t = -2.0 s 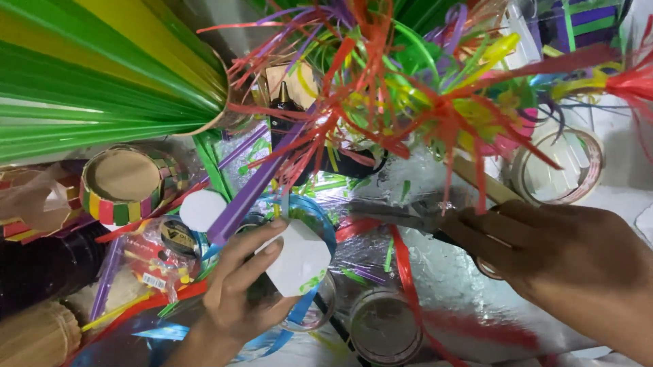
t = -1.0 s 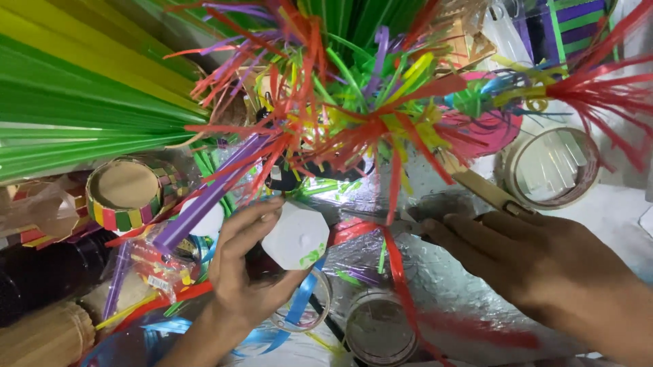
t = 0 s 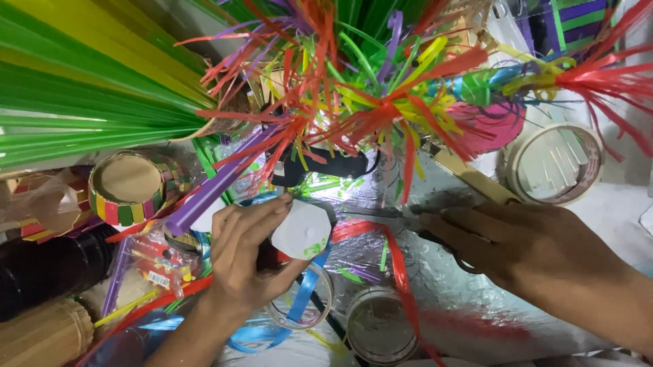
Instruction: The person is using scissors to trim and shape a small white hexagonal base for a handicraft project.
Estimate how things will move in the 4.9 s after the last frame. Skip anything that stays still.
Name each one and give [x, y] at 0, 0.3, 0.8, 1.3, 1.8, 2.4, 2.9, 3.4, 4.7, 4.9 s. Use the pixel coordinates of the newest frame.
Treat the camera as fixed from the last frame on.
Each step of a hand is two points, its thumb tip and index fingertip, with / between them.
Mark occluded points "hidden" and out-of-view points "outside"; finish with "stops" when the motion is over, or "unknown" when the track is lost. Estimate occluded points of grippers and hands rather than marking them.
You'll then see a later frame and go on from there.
black-handled scissors: [416, 225] [416, 224] [426, 227] [426, 254] [427, 251] [426, 241] [429, 244] [434, 242] [428, 242] [427, 241]
left hand: [312, 251]/[283, 211] [314, 251]/[283, 211] [313, 251]/[281, 209] [315, 247]/[286, 209] [315, 246]/[280, 208] [323, 251]/[272, 203] [321, 254]/[274, 204] stops
right hand: [463, 247]/[424, 222] [478, 245]/[428, 224] [478, 251]/[440, 222] [496, 274]/[441, 248] [493, 294]/[440, 245] outside/[440, 228] outside/[444, 239] outside/[447, 229] [492, 266]/[438, 236] [494, 264]/[439, 232]

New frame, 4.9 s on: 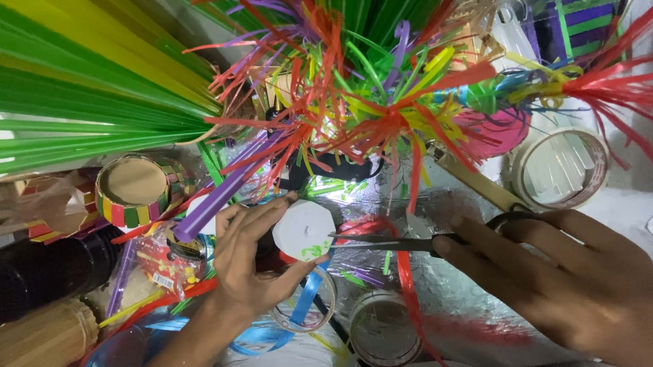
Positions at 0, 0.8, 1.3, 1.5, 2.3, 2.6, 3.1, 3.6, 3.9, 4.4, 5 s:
black-handled scissors: [432, 245] [433, 246] [432, 245] [434, 245] [431, 245] [449, 228] [437, 225] [432, 230] [436, 228] [420, 276] [411, 264]
white hexagonal base: [304, 230] [304, 231] [304, 231] [305, 231] [305, 231] [284, 233] [291, 239] [294, 238] [295, 237] stops
left hand: [325, 257]/[282, 208] [324, 259]/[283, 209] [326, 257]/[282, 208] [326, 258]/[282, 208] [325, 261]/[283, 210] [306, 255]/[250, 220] [312, 264]/[264, 228] [313, 262]/[267, 228] [313, 260]/[268, 228] [315, 253]/[271, 217] [316, 255]/[275, 218]
right hand: [499, 269]/[444, 236] [491, 266]/[443, 237] [497, 271]/[445, 235] [497, 270]/[447, 236] [495, 268]/[446, 235] [500, 253]/[466, 221] [482, 246]/[450, 225] [496, 262]/[443, 229] [482, 255]/[445, 222] [495, 311]/[437, 270] [465, 279]/[426, 260]

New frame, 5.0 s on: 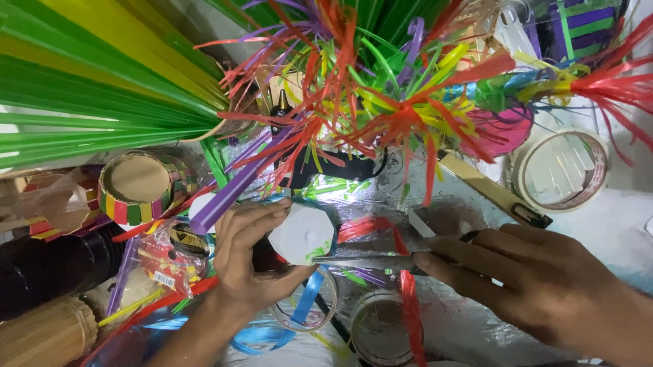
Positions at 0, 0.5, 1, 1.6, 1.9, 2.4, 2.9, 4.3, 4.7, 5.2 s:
black-handled scissors: [414, 263] [418, 267] [415, 265] [452, 246] [454, 217] [441, 269] [435, 238] [468, 266] [441, 267] [436, 264]
white hexagonal base: [301, 233] [301, 236] [301, 235] [299, 232] [300, 228] [308, 240] [311, 241] [323, 223] [326, 228] [327, 228]
red ribbon: [404, 255] [404, 255] [404, 255] [404, 255] [404, 255] [391, 288] [399, 284] stops
left hand: [319, 255]/[279, 217] [318, 262]/[278, 218] [316, 261]/[278, 219] [321, 257]/[273, 221] [316, 253]/[273, 219] [326, 263]/[284, 228] [325, 267]/[290, 230] [338, 247]/[300, 205] [339, 254]/[308, 210] [342, 256]/[311, 211]
right hand: [468, 279]/[429, 260] [471, 318]/[429, 262] [472, 285]/[432, 261] [504, 274]/[466, 237] [496, 245]/[468, 214] [499, 296]/[452, 266] [475, 263]/[445, 236] [529, 294]/[483, 257] [490, 293]/[458, 259] [504, 294]/[451, 259]

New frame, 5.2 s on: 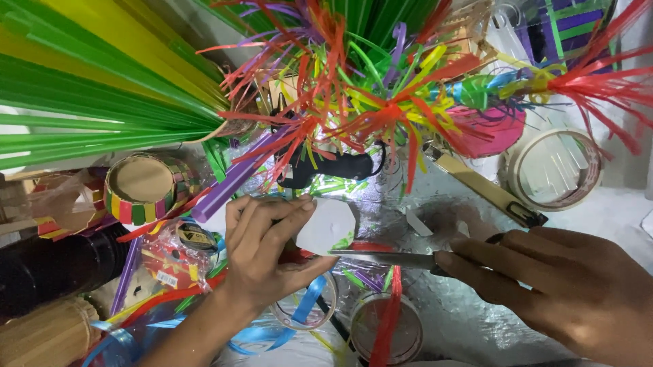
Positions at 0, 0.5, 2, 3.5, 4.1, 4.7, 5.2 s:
black-handled scissors: [433, 261] [433, 265] [432, 262] [469, 220] [452, 218] [446, 211] [451, 215]
white hexagonal base: [325, 226] [326, 227] [326, 229] [314, 222] [315, 240] [315, 246] [316, 246]
left hand: [340, 253]/[310, 209] [337, 255]/[309, 209] [340, 258]/[312, 211] [330, 250]/[290, 215] [332, 270]/[292, 235] [329, 282]/[290, 243] [330, 281]/[292, 243]
right hand: [500, 289]/[447, 255] [501, 291]/[444, 260] [496, 286]/[441, 255] [523, 250]/[485, 215] [497, 242]/[465, 219] [514, 232]/[454, 210] [498, 242]/[460, 214]

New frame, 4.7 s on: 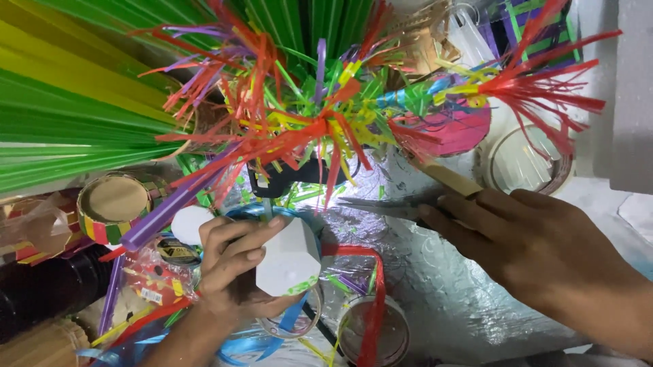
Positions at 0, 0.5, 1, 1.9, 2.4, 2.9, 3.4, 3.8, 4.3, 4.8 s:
black-handled scissors: [418, 213] [424, 217] [424, 214] [413, 265] [401, 258] [401, 263] [403, 271] [424, 226] [438, 239] [431, 243]
white hexagonal base: [288, 257] [288, 257] [289, 256] [294, 234] [295, 234] [294, 236] [291, 238] [277, 239] [281, 245] [282, 244]
left hand: [305, 291]/[259, 257] [306, 290]/[261, 257] [307, 288]/[261, 257] [316, 259]/[274, 223] [315, 260]/[279, 222] [312, 263]/[277, 223] [310, 263]/[273, 223] [304, 257]/[245, 235] [305, 270]/[253, 242] [305, 271]/[255, 241]
right hand: [486, 229]/[425, 211] [470, 241]/[431, 215] [496, 228]/[433, 210] [480, 281]/[427, 255] [460, 265]/[412, 249] [461, 274]/[412, 254] [463, 285]/[410, 261] [478, 240]/[435, 224] [490, 260]/[447, 232] [482, 257]/[443, 236]

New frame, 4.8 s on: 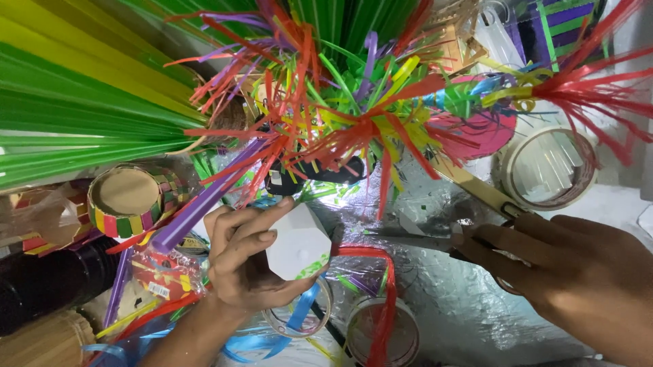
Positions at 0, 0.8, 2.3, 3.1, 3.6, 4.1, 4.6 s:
black-handled scissors: [449, 246] [461, 246] [473, 252] [477, 254] [469, 257] [460, 255] [461, 263]
white hexagonal base: [298, 243] [301, 240] [316, 231] [346, 213] [337, 211] stops
left hand: [319, 270]/[272, 239] [321, 268]/[276, 234] [341, 251]/[297, 216] [365, 243]/[330, 193] [350, 239]/[310, 197] [351, 241]/[315, 197] [355, 238]/[318, 198]
right hand: [502, 263]/[462, 239] [513, 267]/[475, 243] [533, 273]/[489, 238] [545, 283]/[494, 243] [526, 283]/[488, 247] [507, 271]/[478, 246] [524, 289]/[476, 254]

